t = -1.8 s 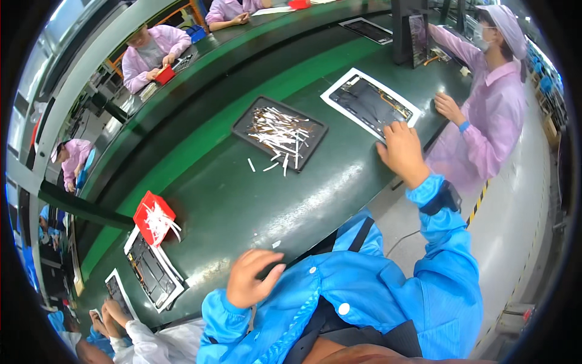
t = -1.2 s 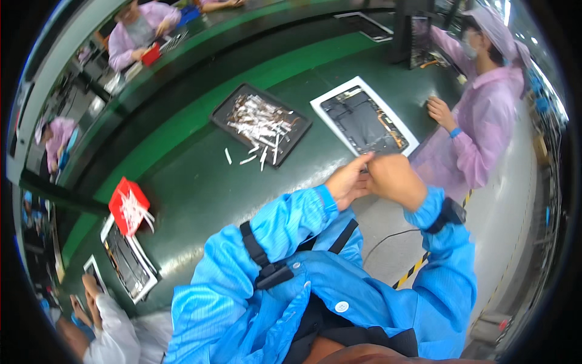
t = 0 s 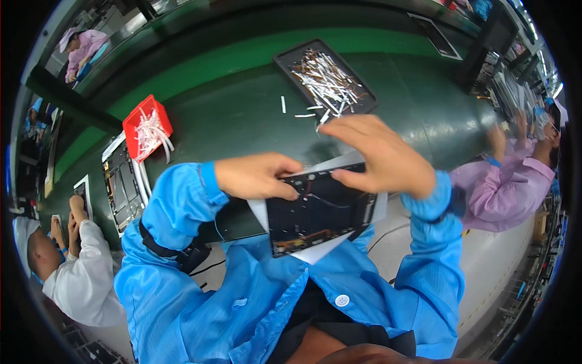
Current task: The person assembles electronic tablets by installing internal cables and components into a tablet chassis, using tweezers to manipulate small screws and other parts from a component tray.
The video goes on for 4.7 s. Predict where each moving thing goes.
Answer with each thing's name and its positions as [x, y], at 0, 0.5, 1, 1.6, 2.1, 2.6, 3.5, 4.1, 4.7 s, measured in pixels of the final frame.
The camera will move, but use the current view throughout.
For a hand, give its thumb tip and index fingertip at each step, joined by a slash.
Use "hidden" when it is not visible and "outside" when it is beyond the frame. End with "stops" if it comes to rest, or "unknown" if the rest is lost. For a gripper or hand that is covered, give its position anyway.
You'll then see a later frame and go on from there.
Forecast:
black tablet chassis on white foam sheet: [318, 209] [247, 155] [251, 161] [259, 151] stops
thin brown flex cable: hidden hidden hidden [333, 73] [337, 64] [263, 172] [215, 175] [251, 168] [253, 154]
left hand: [297, 198]/[305, 193] [198, 163]/[218, 157] [224, 173]/[226, 159] [232, 163]/[234, 148] [218, 167]/[212, 154] [259, 231]/[268, 232] [226, 200]/[231, 198] [248, 212]/[247, 208] [253, 223]/[242, 214]
right hand: [339, 172]/[332, 137] [283, 128]/[280, 128] [298, 120]/[302, 112] [332, 74]/[336, 73] [334, 66]/[332, 65] [267, 217]/[255, 214] [249, 182]/[251, 179] [250, 207]/[250, 203] [252, 184]/[256, 189]

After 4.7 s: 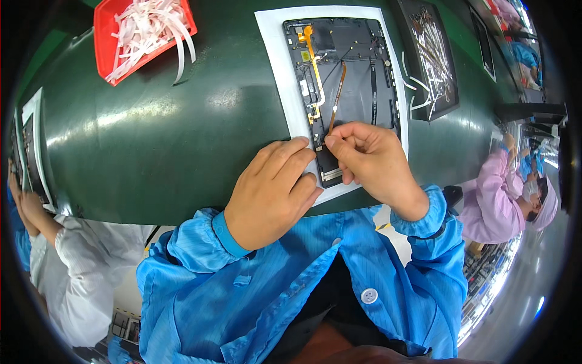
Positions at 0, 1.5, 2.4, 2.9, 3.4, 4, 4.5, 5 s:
thin brown flex cable: [337, 98] [338, 103] [335, 103] [331, 101] [309, 153] [311, 163] [307, 163] [307, 167]
left hand: [314, 194]/[307, 183] [321, 194]/[319, 177] [320, 194]/[314, 183] [318, 192]/[317, 174] [279, 148]/[288, 151] [302, 176]/[303, 163] [296, 174]/[302, 163] [321, 167]/[318, 158]
right hand: [329, 141]/[326, 147] [335, 149]/[333, 148] [336, 148]/[332, 150] [333, 147]/[330, 152] [334, 160]/[327, 141] [323, 174]/[326, 166] [402, 107]/[409, 111] [347, 159]/[337, 144]

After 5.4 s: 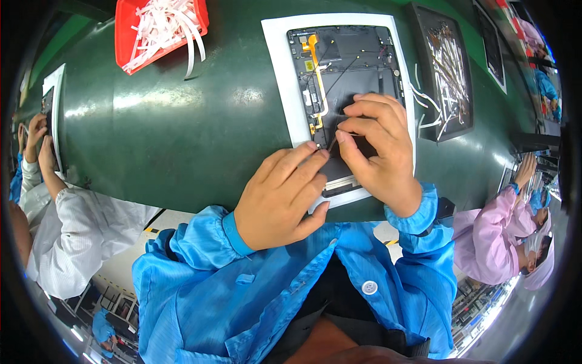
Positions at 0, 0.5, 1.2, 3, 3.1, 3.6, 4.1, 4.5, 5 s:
black tablet chassis on white foam sheet: [346, 96] [346, 96] [346, 96] [348, 93] [337, 96] [109, 120] [109, 99] stops
black tablet chassis on white foam sheet: [491, 47] [491, 47] [491, 47] [491, 47] [491, 47] [491, 47] [463, 22] [462, 16] [500, 7]
left hand: [318, 204]/[321, 180] [324, 207]/[323, 178] [325, 205]/[323, 177] [322, 108]/[312, 90] [313, 106]/[303, 76] [78, 140]/[81, 125] [83, 103]/[83, 97] [76, 112]/[71, 100] [384, 125]/[382, 111]
right hand: [344, 136]/[346, 127] [341, 134]/[342, 125] [339, 134]/[341, 125] [405, 84]/[389, 74] [433, 101]/[412, 85] [481, 73]/[483, 72] [475, 53]/[477, 62] [471, 40]/[475, 51] [506, 41]/[500, 36]

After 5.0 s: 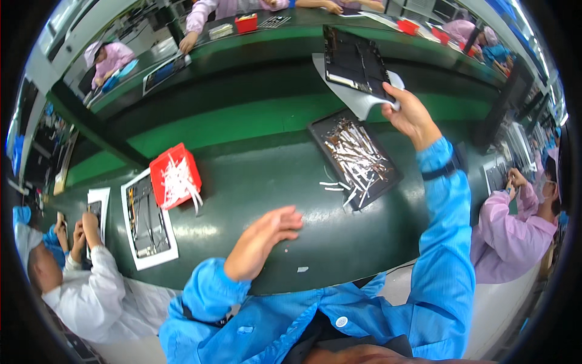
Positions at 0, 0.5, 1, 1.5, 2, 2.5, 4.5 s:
black tablet chassis on white foam sheet: [356, 66] [291, 189] [279, 225] [287, 215] stops
thin brown flex cable: hidden hidden hidden hidden [367, 153] [366, 140] [236, 224]
left hand: [275, 217]/[293, 209] [259, 200]/[268, 181] [256, 238]/[257, 219] [271, 232]/[267, 212] [269, 242]/[268, 236] [279, 247]/[279, 242] [245, 252]/[250, 251]
right hand: [386, 83]/[381, 83] [341, 213]/[329, 202] [343, 222]/[349, 209] [365, 153]/[365, 149] [362, 152]/[363, 146] [368, 143]/[367, 142] [275, 249]/[278, 245]

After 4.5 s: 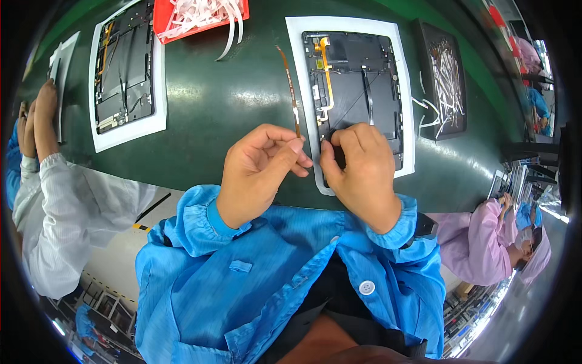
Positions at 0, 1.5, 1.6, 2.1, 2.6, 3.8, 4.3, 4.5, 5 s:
thin brown flex cable: [291, 93] [373, 114] [357, 112] [352, 107] [350, 106] [343, 106] [302, 162] [311, 156] [317, 159]
left hand: [294, 142]/[299, 141] [324, 177]/[320, 171] [316, 179]/[313, 166] [314, 194]/[313, 180] [315, 193]/[313, 179] [313, 193]/[322, 170] [293, 140]/[299, 163] [299, 166]/[302, 171] [306, 170]/[311, 163]
right hand: [327, 146]/[336, 143] [336, 160]/[337, 159] [337, 148]/[337, 151] [334, 149]/[331, 152] [335, 151]/[333, 153] [333, 147]/[329, 155] [332, 161]/[331, 144] [331, 162]/[331, 142] [325, 169]/[327, 161]

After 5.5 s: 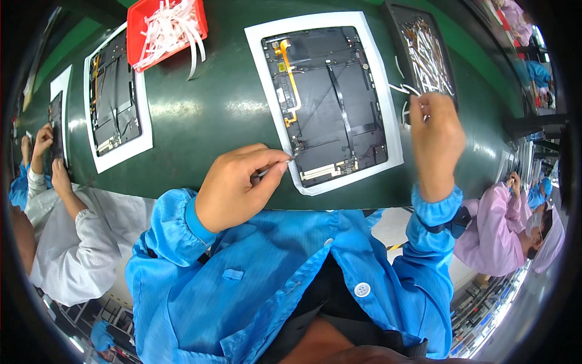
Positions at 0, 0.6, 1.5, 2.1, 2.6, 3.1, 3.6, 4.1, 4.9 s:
thin brown flex cable: [277, 165] [293, 169] [288, 170] [282, 161] [308, 154] [308, 129] [307, 129] [306, 111] [309, 112]
left hand: [280, 169]/[284, 162] [288, 173]/[291, 167] [290, 175]/[293, 167] [292, 162]/[293, 158] [296, 171]/[293, 153] [302, 193]/[305, 165] stops
right hand: [415, 99]/[421, 104] [312, 126]/[302, 122] [302, 117]/[302, 114] [319, 136]/[312, 121] [314, 141]/[311, 129] [315, 126]/[316, 117] [314, 127]/[316, 119] [313, 134]/[316, 116] [313, 116]/[316, 107]

